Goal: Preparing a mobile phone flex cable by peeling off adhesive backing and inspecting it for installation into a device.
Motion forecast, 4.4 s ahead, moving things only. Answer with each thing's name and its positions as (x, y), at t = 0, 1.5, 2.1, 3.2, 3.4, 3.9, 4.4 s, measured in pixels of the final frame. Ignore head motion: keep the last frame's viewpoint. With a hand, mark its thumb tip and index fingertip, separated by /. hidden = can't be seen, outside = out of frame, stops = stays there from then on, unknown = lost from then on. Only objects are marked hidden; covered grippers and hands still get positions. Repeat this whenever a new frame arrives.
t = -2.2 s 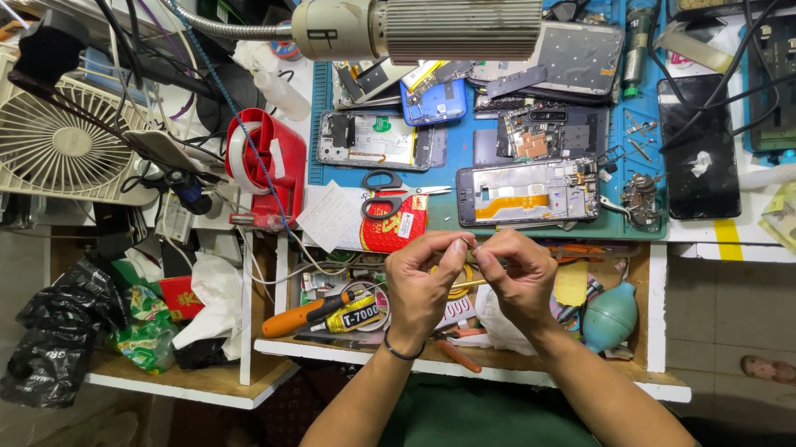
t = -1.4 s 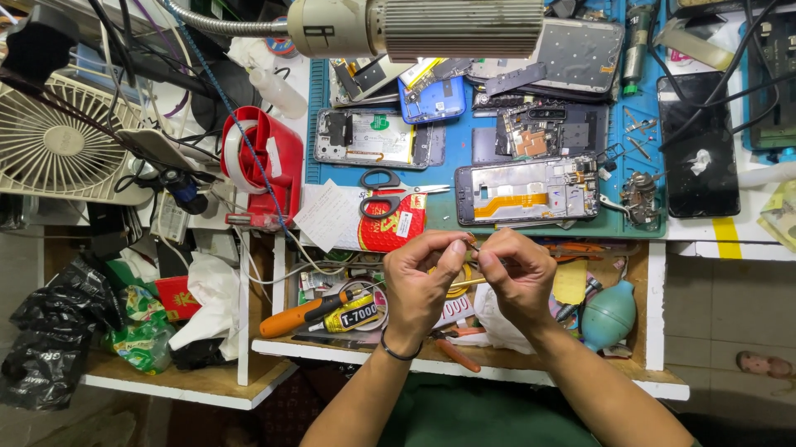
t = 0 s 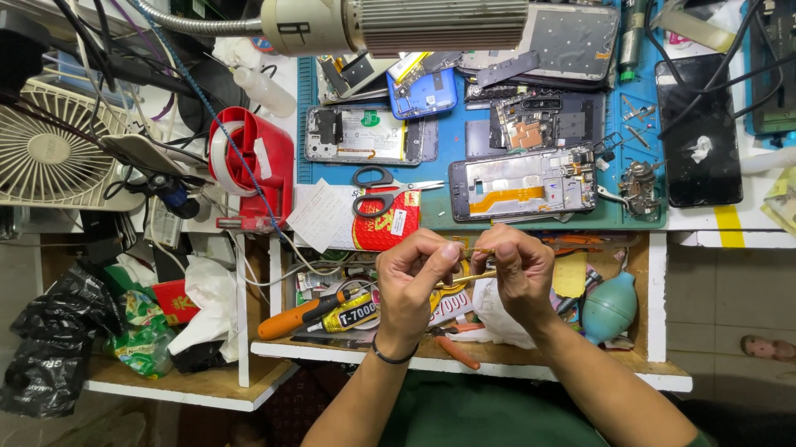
small orange and black flex cable: (474, 252) (471, 236) (489, 195) (481, 207) stops
left hand: (455, 246)/(458, 260) (467, 247)/(474, 242) (484, 200)/(487, 194) (472, 216)/(471, 204) (471, 216)/(469, 205) (467, 208)/(472, 200) (465, 208)/(472, 206)
right hand: (502, 243)/(477, 265) (474, 251)/(469, 254) (493, 201)/(489, 193) (491, 205)/(491, 220) (492, 209)/(488, 215) (502, 204)/(498, 216) (504, 203)/(488, 211)

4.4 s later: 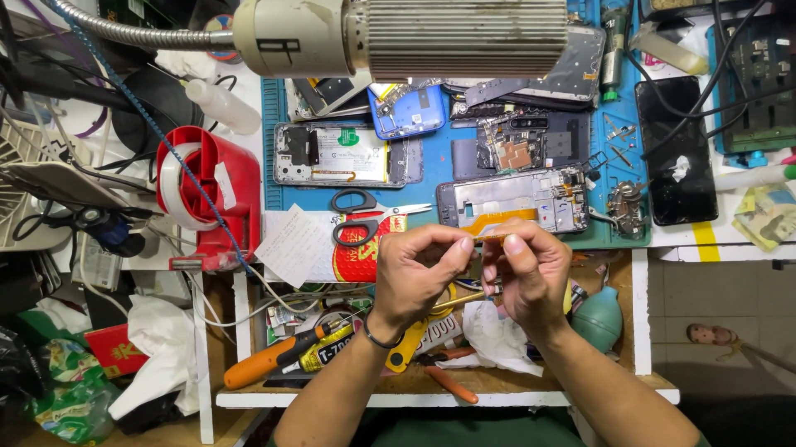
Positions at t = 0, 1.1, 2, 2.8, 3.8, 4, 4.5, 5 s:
small orange and black flex cable: (485, 241) (491, 240) (491, 243) (488, 241) (512, 239) stops
left hand: (470, 242)/(477, 240) (470, 247)/(477, 248) (467, 242)/(472, 239) (461, 244)/(463, 251) (489, 257)/(498, 249) (487, 253)/(496, 247) (481, 249)/(486, 244) (486, 256)/(492, 251)
right hand: (508, 235)/(490, 243) (518, 234)/(493, 234) (514, 237)/(494, 246) (505, 251)/(488, 236) (504, 238)/(497, 237) (502, 237)/(495, 236) (523, 231)/(497, 221) (530, 232)/(511, 231)

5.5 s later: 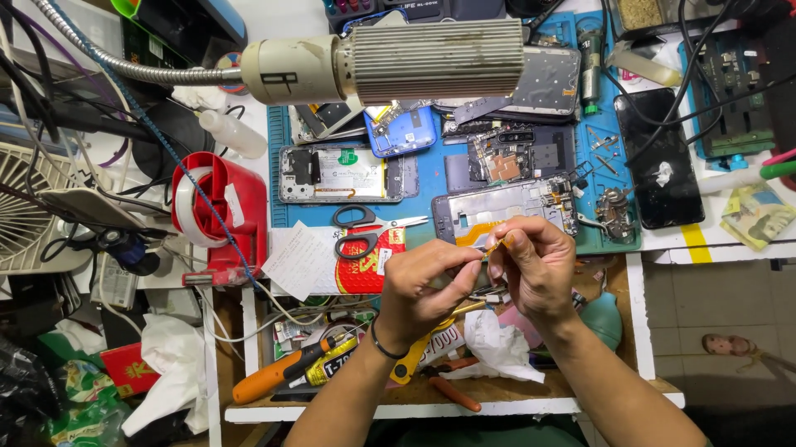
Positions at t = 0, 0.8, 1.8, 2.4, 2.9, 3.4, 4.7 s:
left hand: (479, 262)/(487, 258) (480, 261)/(484, 263) (471, 258)/(477, 253) (466, 256)/(469, 252) (465, 253)/(470, 251) (464, 253)/(468, 251) (457, 248)/(464, 243)
right hand: (512, 233)/(500, 236) (491, 247)/(488, 244) (507, 234)/(494, 232) (506, 230)/(489, 233) (507, 231)/(489, 235) (509, 234)/(494, 241) (501, 237)/(488, 240)

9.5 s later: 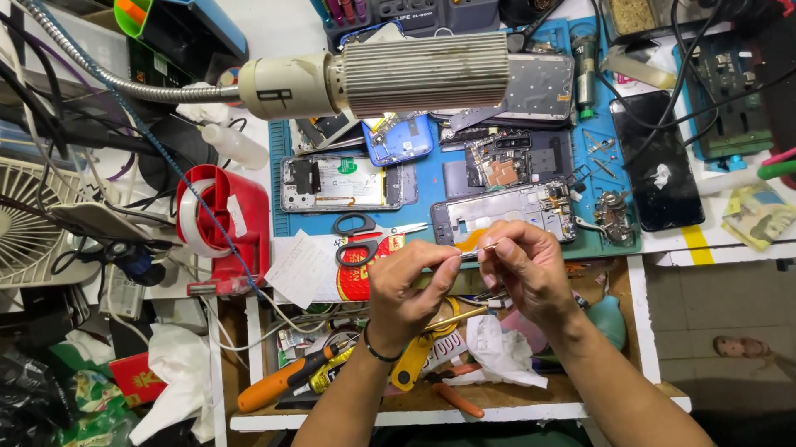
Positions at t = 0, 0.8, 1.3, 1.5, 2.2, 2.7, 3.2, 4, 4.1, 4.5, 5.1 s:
small orange and black flex cable: (479, 250) (487, 250) (493, 251) (486, 257) (483, 269) (478, 269) (475, 265) (477, 252) (477, 252) (484, 254) (484, 255)
left hand: (460, 258)/(462, 259) (463, 262)/(470, 260) (473, 268)/(482, 263) (470, 264)/(479, 262) (474, 281)/(482, 279) (474, 283)/(479, 286) (476, 280)/(479, 285) (463, 264)/(469, 258) stops
right hand: (500, 242)/(489, 247) (505, 241)/(487, 241) (510, 235)/(498, 239) (500, 240)/(490, 244) (486, 248)/(483, 258) (478, 253)/(477, 265) (478, 253)/(476, 265) (500, 242)/(489, 243) stops

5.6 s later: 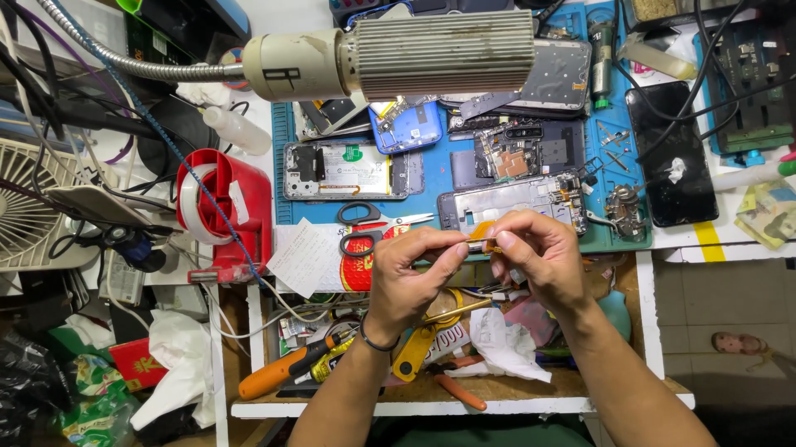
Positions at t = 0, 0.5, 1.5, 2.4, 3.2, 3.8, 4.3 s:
small orange and black flex cable: (481, 245) (477, 238) (423, 218) (493, 278) (490, 312) (495, 341) (488, 339)
left hand: (465, 246)/(470, 240) (469, 243)/(470, 231) (417, 217)/(420, 213) (491, 283)/(488, 274) (469, 317)/(481, 304) (468, 343)/(479, 332) (466, 345)/(473, 335)
right hand: (502, 236)/(492, 237) (492, 230)/(484, 234) (460, 256)/(454, 248) (500, 279)/(488, 275) (508, 307)/(498, 309) (517, 335)/(505, 344) (515, 340)/(503, 345)

